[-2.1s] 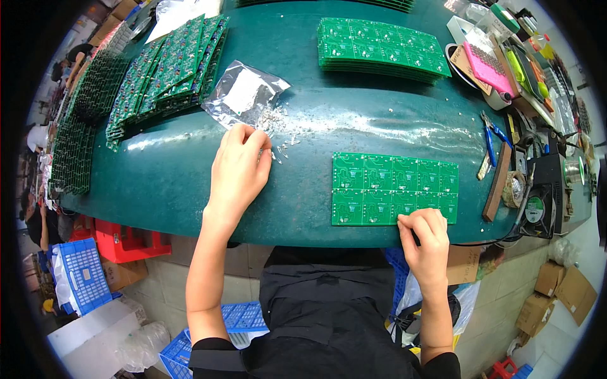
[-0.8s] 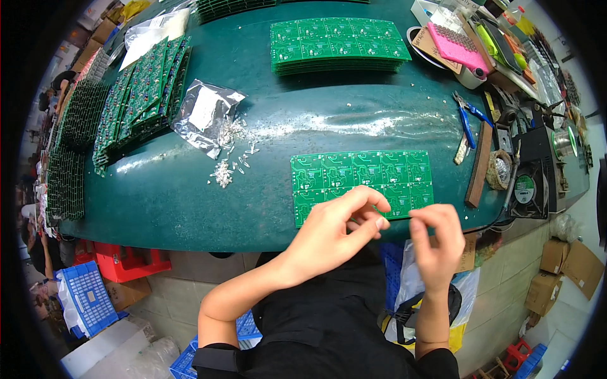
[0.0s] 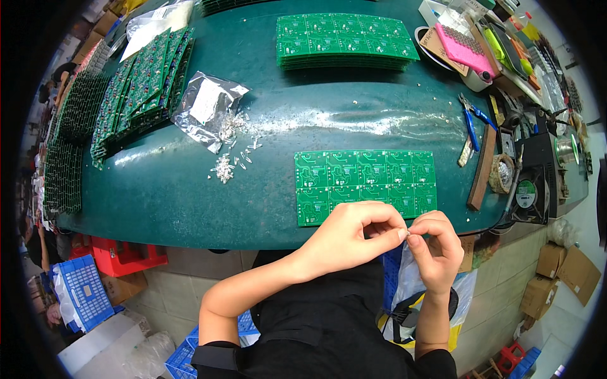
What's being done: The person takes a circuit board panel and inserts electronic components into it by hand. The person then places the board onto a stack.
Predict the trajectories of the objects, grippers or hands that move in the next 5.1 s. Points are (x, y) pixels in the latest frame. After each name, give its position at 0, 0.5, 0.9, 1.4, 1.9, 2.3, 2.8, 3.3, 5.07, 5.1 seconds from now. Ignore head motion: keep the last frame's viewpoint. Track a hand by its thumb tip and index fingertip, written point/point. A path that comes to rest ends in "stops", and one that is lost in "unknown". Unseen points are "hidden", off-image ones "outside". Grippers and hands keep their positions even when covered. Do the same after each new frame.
green circuit board panel: (366, 186) (366, 186) (366, 186) (366, 186) (366, 186) (366, 186) (366, 186) (368, 185) (359, 34) (359, 33)
left hand: (403, 235)/(399, 234) (369, 201)/(376, 193) (368, 199)/(372, 193) (367, 199)/(371, 194) (368, 198)/(371, 192) (391, 212)/(395, 199) (386, 232)/(395, 198) (317, 223)/(323, 161) (314, 54)/(308, 4) (314, 55)/(309, 5)
right hand: (403, 236)/(412, 230) (404, 218)/(409, 215) (404, 218)/(408, 215) (401, 219)/(404, 214) (400, 218)/(404, 212) (411, 221)/(415, 210) (430, 212)/(434, 210) (426, 213)/(430, 210) (425, 58)/(424, 43) (425, 59)/(423, 44)

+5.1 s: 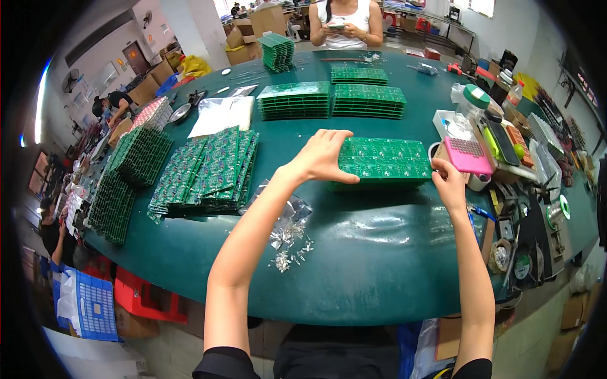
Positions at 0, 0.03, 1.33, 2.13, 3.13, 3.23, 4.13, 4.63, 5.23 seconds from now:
green circuit board panel: (220, 161) (220, 161) (293, 228) (386, 271) (384, 280) stops
left hand: (352, 178)/(348, 133) (352, 178)/(348, 133) (252, 215)/(260, 200) (328, 318)/(339, 303) (325, 279)/(326, 274) (334, 284)/(336, 278) (336, 287)/(337, 286) (298, 252)/(296, 249) (311, 268)/(317, 261)
right hand: (434, 171)/(433, 157) (433, 171)/(433, 157) (436, 255)/(423, 238) (437, 239)/(438, 219) (378, 297)/(371, 279) (375, 297)/(371, 282) (357, 291)/(360, 287) (357, 284)/(358, 281) (357, 285)/(356, 281)

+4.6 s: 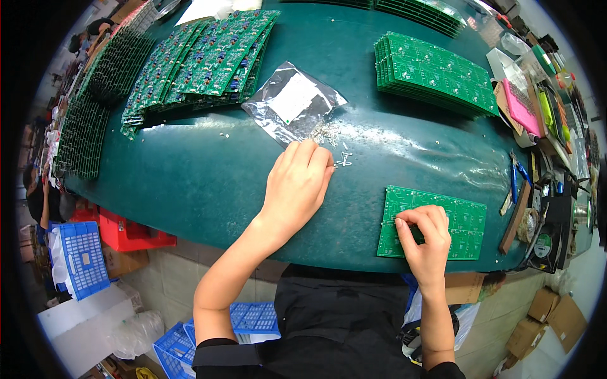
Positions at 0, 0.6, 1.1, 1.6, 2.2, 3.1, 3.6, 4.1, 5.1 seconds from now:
left hand: (326, 169)/(326, 164) (351, 196)/(360, 187) (376, 214)/(382, 198) (372, 196)/(377, 177) (329, 160)/(330, 156) (421, 235)/(423, 210) (339, 171)/(342, 152) (332, 161)/(330, 154) (307, 136)/(304, 124)
right hand: (399, 222)/(402, 218) (399, 223)/(402, 220) (396, 223)/(399, 219) (424, 222)/(429, 224) (420, 223)/(426, 225) (430, 237)/(434, 228) (443, 226)/(447, 223) (440, 228)/(446, 225) (411, 208)/(417, 206)

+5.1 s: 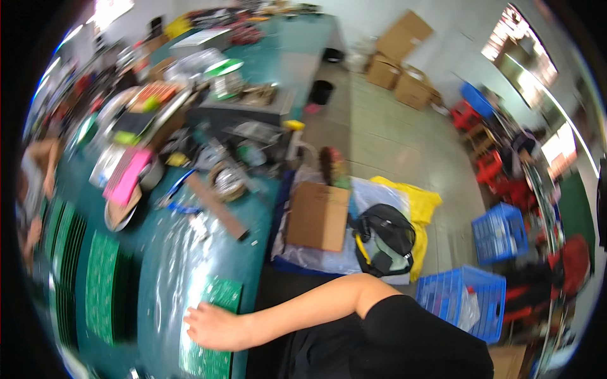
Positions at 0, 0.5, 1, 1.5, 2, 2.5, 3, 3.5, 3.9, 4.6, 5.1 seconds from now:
small white electronic component: hidden hidden hidden hidden hidden hidden hidden (214, 326) (217, 276) stops
left hand: outside (201, 363)/(183, 354) (211, 346)/(208, 337) (228, 341)/(236, 337) (218, 345)/(221, 336) (203, 364)/(200, 357) (202, 358)/(196, 355) (210, 340)/(205, 332) outside outside outside
right hand: (203, 338)/(201, 332) (201, 365)/(190, 364) (215, 336)/(211, 331) (233, 335)/(226, 330) (214, 306)/(212, 303) (216, 302)/(212, 300) (214, 302)/(207, 302) (221, 323)/(215, 317) (220, 274)/(217, 272) stops

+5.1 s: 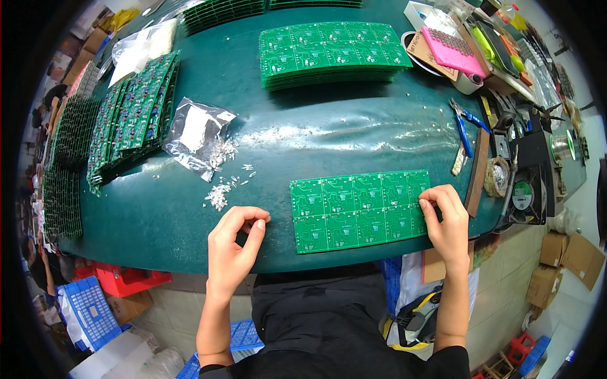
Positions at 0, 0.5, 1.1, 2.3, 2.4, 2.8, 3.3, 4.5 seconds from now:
left hand: (260, 222)/(263, 215) (254, 198)/(255, 190) (263, 179)/(263, 171) (300, 250)/(298, 235) (294, 249)/(290, 226) (302, 250)/(304, 224) (305, 248)/(305, 223) (256, 180)/(249, 175)
right hand: (424, 202)/(425, 199) (427, 199)/(429, 196) (425, 201)/(426, 197) (331, 241)/(334, 237) (334, 235)/(336, 230) (324, 243)/(323, 239) (325, 244)/(322, 239) (341, 243)/(337, 235)

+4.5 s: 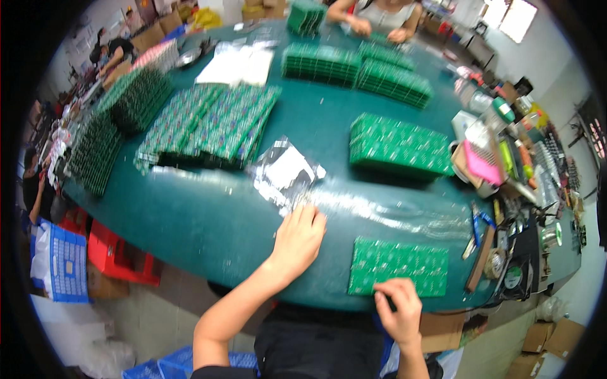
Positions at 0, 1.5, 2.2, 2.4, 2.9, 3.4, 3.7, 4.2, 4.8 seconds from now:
small white electronic component: hidden hidden hidden hidden hidden hidden hidden (396, 292) (404, 302)
left hand: (322, 230)/(319, 223) (357, 293)/(367, 265) (352, 293)/(365, 265) (353, 292)/(365, 265) (353, 291)/(362, 262) (321, 221)/(325, 212) (321, 216)/(320, 212) (393, 289)/(392, 287) (399, 301)/(401, 294)
right hand: (378, 294)/(379, 286) (385, 295)/(389, 292) (384, 295)/(388, 292) (384, 294)/(387, 292) (381, 292)/(383, 288) (398, 292)/(400, 284) (404, 292)/(405, 285) (391, 298)/(401, 291) (405, 302)/(412, 301)

